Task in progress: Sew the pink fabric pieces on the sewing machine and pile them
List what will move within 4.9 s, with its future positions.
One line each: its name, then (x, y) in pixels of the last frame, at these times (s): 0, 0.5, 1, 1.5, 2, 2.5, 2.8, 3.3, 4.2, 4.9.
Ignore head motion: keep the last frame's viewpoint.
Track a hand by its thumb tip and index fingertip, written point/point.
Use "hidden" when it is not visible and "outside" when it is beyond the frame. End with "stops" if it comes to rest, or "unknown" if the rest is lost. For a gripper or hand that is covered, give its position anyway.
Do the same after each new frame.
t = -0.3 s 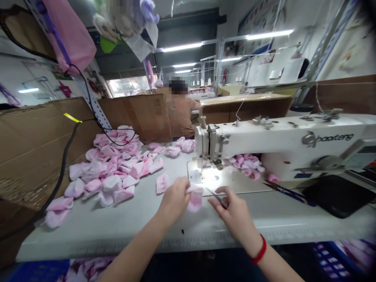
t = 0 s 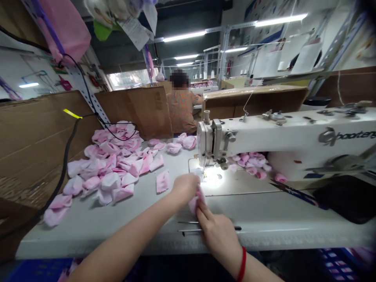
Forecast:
pink fabric piece: (162, 182) (162, 182) (162, 182) (166, 183) (168, 190) (173, 193) (171, 198) (195, 179) hidden hidden
pink and white fabric piece: (197, 201) (203, 195) (200, 196) (198, 195) (198, 194) (197, 194) (197, 192) (200, 179) stops
left hand: (197, 188)/(199, 190) (199, 189)/(201, 189) (205, 183)/(204, 185) (167, 191)/(174, 181) (168, 181)/(166, 185) (173, 196)/(179, 196) (169, 198)/(180, 195) (206, 182)/(207, 185) (206, 179)/(209, 179) (206, 178)/(208, 182)
right hand: (210, 222)/(196, 206) (219, 217)/(204, 202) (214, 212)/(201, 197) (212, 212)/(201, 198) (213, 211)/(202, 199) (213, 211)/(201, 198) (212, 210)/(200, 197) (211, 198)/(204, 193) (214, 191)/(210, 192) (215, 190)/(211, 192)

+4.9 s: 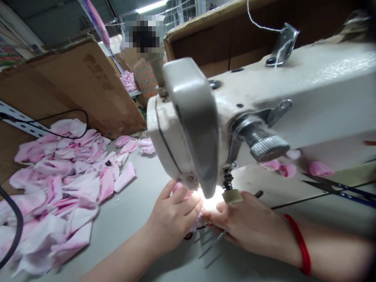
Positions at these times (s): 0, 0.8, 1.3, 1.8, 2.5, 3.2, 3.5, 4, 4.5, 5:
pink and white fabric piece: (189, 201) (192, 206) (191, 196) (191, 198) (192, 202) (193, 200) (193, 199) (189, 193) (181, 184) (185, 188)
metal tweezers: (220, 237) (222, 198) (227, 193) (223, 191) (221, 194) hidden hidden hidden (261, 166) (237, 224)
small pale pink fabric piece: hidden hidden hidden hidden hidden hidden hidden hidden (253, 158) (223, 251)
left hand: (198, 211)/(203, 210) (194, 213)/(203, 202) (195, 201)/(201, 194) (195, 202)/(201, 195) (195, 203)/(203, 195) (196, 202)/(201, 193) (196, 202)/(201, 193) (193, 205)/(202, 194) (184, 211)/(204, 197) (230, 258)/(229, 232)
right hand: (217, 221)/(211, 222) (226, 191)/(229, 198) (224, 185)/(229, 190) (224, 184)/(231, 192) (225, 186)/(229, 194) (225, 185)/(228, 191) (227, 183)/(228, 186) (227, 178)/(235, 185) (286, 175)/(280, 170) (287, 280)/(261, 261)

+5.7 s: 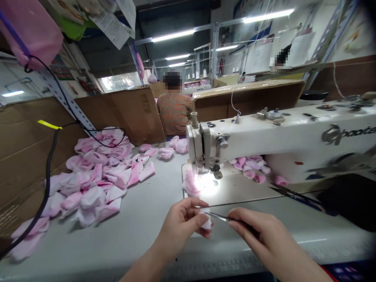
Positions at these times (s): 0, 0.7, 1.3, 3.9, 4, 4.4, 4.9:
pink and white fabric piece: (190, 183) (190, 183) (193, 182) (199, 200) (197, 199) (195, 195) (192, 188)
metal tweezers: (227, 219) (233, 229) (222, 200) hidden hidden hidden hidden
small pale pink fabric piece: (206, 220) (210, 222) (207, 201) hidden hidden hidden hidden
left hand: (209, 216)/(207, 208) (211, 217)/(207, 208) (191, 188)/(193, 193) (194, 184)/(198, 191) (196, 186)/(200, 190) (198, 186)/(202, 187) (198, 188)/(202, 184)
right hand: (233, 224)/(229, 226) (237, 236)/(230, 234) (223, 198)/(221, 200) unknown

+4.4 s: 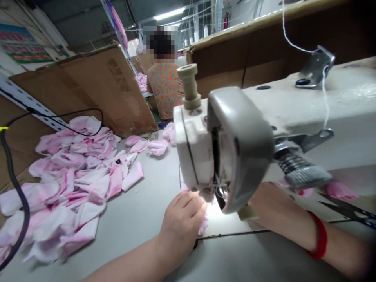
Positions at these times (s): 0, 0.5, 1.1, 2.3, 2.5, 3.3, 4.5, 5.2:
pink and white fabric piece: (199, 213) (192, 202) (193, 202) (190, 195) (200, 206) hidden (191, 196) (197, 200)
left hand: (204, 210)/(210, 207) (203, 211)/(210, 202) (202, 208)/(207, 203) (200, 204)/(204, 200) (198, 201)/(204, 204) (202, 207)/(208, 210) (202, 205)/(206, 206) (197, 199)/(197, 204)
right hand: (237, 191)/(240, 202) (233, 193)/(240, 204) (239, 192)/(241, 200) (237, 198)/(240, 206) (229, 209)/(232, 215) (237, 194)/(243, 205) (236, 197)/(238, 203) (237, 195)/(246, 204)

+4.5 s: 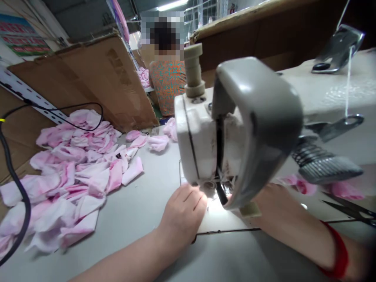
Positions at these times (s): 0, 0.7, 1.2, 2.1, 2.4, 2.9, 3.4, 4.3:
pink and white fabric piece: (191, 192) (197, 195) (188, 189) (192, 188) (194, 187) (196, 197) (191, 188) (191, 212)
metal tweezers: hidden hidden hidden hidden (221, 199) hidden hidden outside
left hand: (202, 201)/(206, 202) (197, 195)/(197, 200) (204, 204)/(206, 209) (200, 200)/(207, 197) (201, 199)/(205, 199) (199, 201)/(207, 200) (200, 210)/(211, 201) unknown
right hand: (236, 193)/(239, 200) (237, 191)/(247, 201) (224, 224)/(209, 220) (234, 191)/(239, 197) (236, 189)/(239, 195) (233, 187)/(244, 195) unknown

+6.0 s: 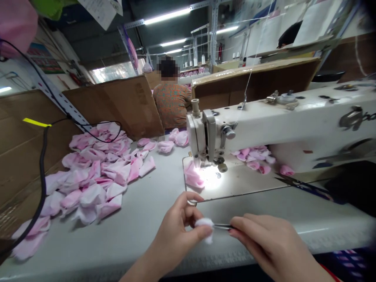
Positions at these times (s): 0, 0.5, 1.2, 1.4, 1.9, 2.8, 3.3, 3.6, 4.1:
pink and white fabric piece: (194, 175) (195, 171) (200, 177) (203, 178) (201, 182) (199, 179) (200, 178) (194, 172) (193, 171)
metal tweezers: (226, 227) (225, 194) (207, 198) (206, 198) (202, 202) hidden hidden hidden hidden
small pale pink fabric piece: (205, 229) (209, 196) (195, 205) (196, 204) (191, 207) hidden hidden hidden hidden
left hand: (211, 228)/(203, 204) (194, 180)/(197, 178) (197, 174)/(197, 176) (202, 184)/(202, 185) (201, 180)/(203, 181) (198, 177)/(200, 180) (202, 175)/(202, 182) (199, 179)/(202, 180) (200, 181)/(202, 181)
right hand: (237, 234)/(231, 232) (228, 191)/(225, 192) (210, 197)/(202, 193) (210, 197)/(207, 195) (207, 202)/(199, 196) (218, 173)/(223, 182) (221, 171)/(224, 178) stops

